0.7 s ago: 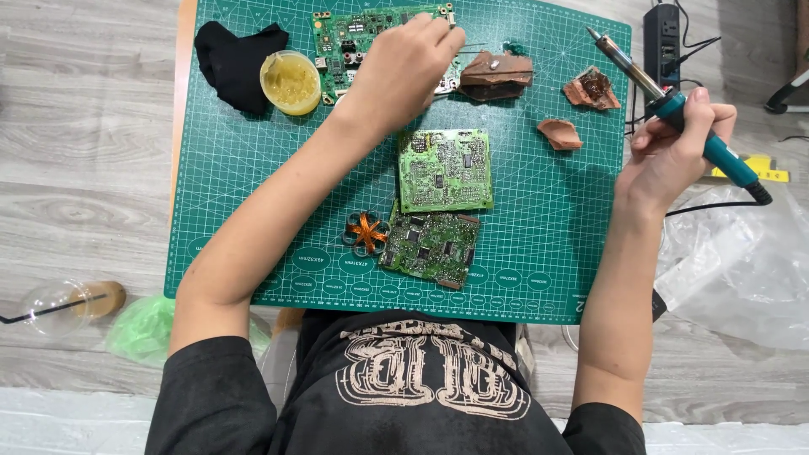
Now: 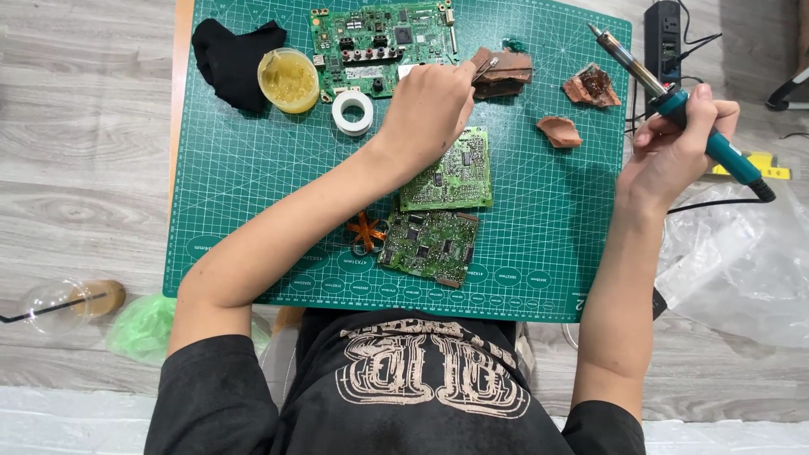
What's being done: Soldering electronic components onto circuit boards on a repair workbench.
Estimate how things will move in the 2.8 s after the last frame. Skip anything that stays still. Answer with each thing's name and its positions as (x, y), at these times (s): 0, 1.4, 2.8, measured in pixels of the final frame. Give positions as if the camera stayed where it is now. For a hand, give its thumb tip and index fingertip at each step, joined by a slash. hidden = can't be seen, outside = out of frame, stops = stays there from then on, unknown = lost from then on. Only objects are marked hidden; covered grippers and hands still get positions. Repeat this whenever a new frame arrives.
left hand: (463, 92)/(458, 91) (432, 60)/(459, 60) (429, 56)/(460, 51)

